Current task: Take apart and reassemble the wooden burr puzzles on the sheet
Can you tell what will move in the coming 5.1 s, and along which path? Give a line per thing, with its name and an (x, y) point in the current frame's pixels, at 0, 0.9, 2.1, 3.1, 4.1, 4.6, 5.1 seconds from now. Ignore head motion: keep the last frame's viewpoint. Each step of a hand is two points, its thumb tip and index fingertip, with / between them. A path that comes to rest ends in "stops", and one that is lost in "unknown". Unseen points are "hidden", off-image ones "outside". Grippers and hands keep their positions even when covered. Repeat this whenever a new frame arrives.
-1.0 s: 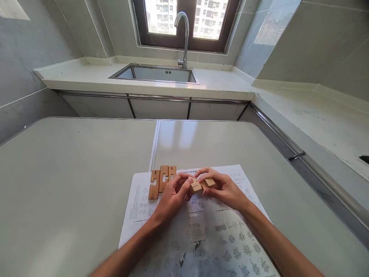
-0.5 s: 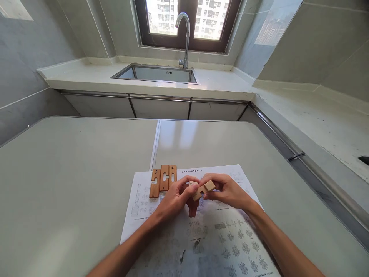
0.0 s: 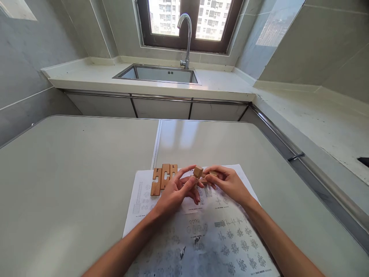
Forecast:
small wooden burr puzzle: (201, 175) (200, 172) (194, 181) (194, 188) (196, 179) (191, 173) (189, 172)
left hand: (197, 178)/(197, 168) (201, 180)/(198, 171) (195, 179)/(196, 174) (198, 188)/(202, 180) (206, 198)/(199, 171) (201, 188)/(190, 166) (200, 186)/(190, 166)
right hand: (206, 176)/(204, 175) (210, 171)/(202, 169) (198, 182)/(200, 179) (200, 186)/(200, 187) (204, 174)/(200, 173) (205, 170)/(206, 168) (197, 184)/(198, 181)

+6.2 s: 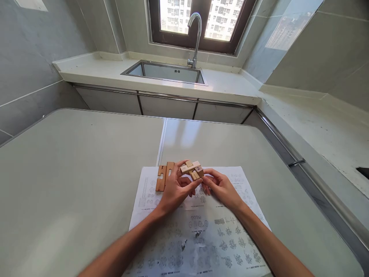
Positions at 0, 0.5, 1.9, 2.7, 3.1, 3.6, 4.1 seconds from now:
small wooden burr puzzle: (192, 169) (196, 174) (201, 181) (202, 182) (208, 172) (221, 165) (224, 165)
left hand: (202, 180)/(190, 163) (206, 188)/(196, 166) (203, 193)/(202, 172) (207, 194)/(203, 172) (205, 192)/(198, 165) (202, 191)/(202, 179) (195, 188)/(198, 183)
right hand: (202, 177)/(198, 176) (205, 176)/(197, 173) (207, 183)/(202, 174) (207, 176)/(198, 180) (214, 167)/(205, 169) (227, 160)/(228, 172) (230, 160)/(230, 167)

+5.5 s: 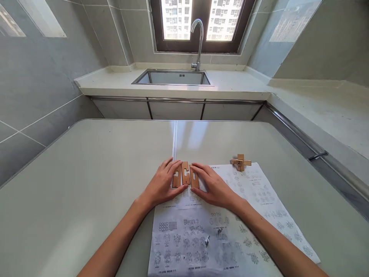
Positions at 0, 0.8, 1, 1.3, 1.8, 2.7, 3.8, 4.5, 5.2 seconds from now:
flat wooden piece with notches and dark mark: (177, 176) (179, 179) (180, 179) (180, 179) (178, 179) (178, 174) (189, 171) (198, 183) (198, 181)
flat wooden piece with C-shaped cutout: (186, 173) (186, 173) (186, 173) (190, 176) (197, 178) stops
flat wooden piece with oval slot: (194, 177) (198, 178) (200, 178) (201, 180) (203, 178) (210, 164) (212, 167) (207, 171) (205, 173)
left hand: (187, 186)/(185, 163) (191, 187)/(189, 164) (191, 189)/(189, 166) (192, 191)/(188, 166) (188, 195)/(183, 164) (187, 188)/(180, 161) (194, 177)/(194, 170) (196, 182)/(201, 192) (195, 178)/(198, 190)
right hand: (194, 189)/(190, 167) (195, 190)/(192, 167) (195, 190)/(193, 168) (195, 193)/(195, 169) (196, 189)/(201, 168) (214, 167)/(210, 160) (223, 168)/(210, 163) (215, 182)/(208, 169) (211, 185)/(208, 166)

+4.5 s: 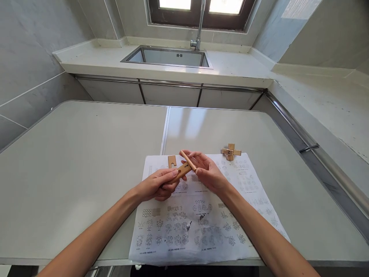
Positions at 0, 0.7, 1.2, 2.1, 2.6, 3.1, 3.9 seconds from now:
flat wooden piece with notches and dark mark: (181, 172) (181, 170) (180, 170) (172, 153) (164, 148) (174, 153) (187, 180)
flat wooden piece with C-shaped cutout: (172, 162) (172, 162) (172, 162) (172, 162) (177, 174) (182, 166) (190, 159)
flat wooden piece with oval slot: (189, 161) (187, 163) (187, 163) (170, 157) (162, 151) (171, 157) (180, 174)
left hand: (178, 171)/(183, 181) (178, 167)/(180, 178) (176, 167)/(175, 180) (168, 157)/(167, 170) (164, 153)/(167, 161) (171, 159)/(172, 167) (176, 167)/(174, 176)
right hand: (196, 171)/(191, 159) (191, 175)/(192, 156) (191, 179)/(192, 156) (179, 183)/(179, 155) (175, 186)/(175, 175) (185, 170)/(185, 164) (198, 156)/(191, 158)

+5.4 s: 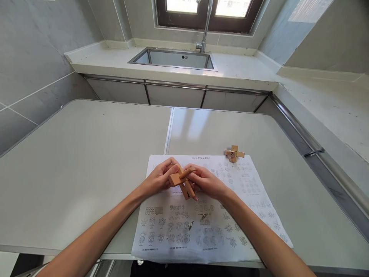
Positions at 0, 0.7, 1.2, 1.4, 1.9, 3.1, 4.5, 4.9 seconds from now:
flat wooden piece with notches and dark mark: (184, 187) (178, 191) (206, 146) (213, 146) (217, 147) stops
flat wooden piece with C-shaped cutout: (186, 174) (185, 180) (204, 143) (212, 149) (217, 149) stops
flat wooden piece with oval slot: (176, 180) (170, 183) (209, 148) (215, 149) stops
left hand: (179, 165)/(176, 174) (180, 165)/(175, 176) (169, 152)/(171, 156) (169, 153)/(171, 157) (171, 154)/(173, 159) stops
right hand: (185, 173)/(184, 178) (186, 186)/(185, 194) (206, 154)/(209, 157) (210, 151)/(212, 151) (206, 153)/(205, 156) (197, 157)/(198, 162) stops

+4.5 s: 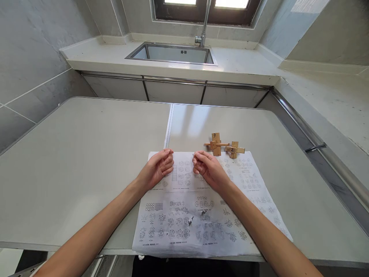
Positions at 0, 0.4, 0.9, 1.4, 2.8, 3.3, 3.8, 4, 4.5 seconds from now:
right hand: (196, 153)/(197, 159) (196, 154)/(196, 159) (196, 153)/(196, 159) (196, 153)/(196, 159) (196, 153)/(196, 159) (196, 154)/(196, 159) (196, 153)/(197, 159) (196, 153)/(197, 159) (205, 149)/(207, 157)

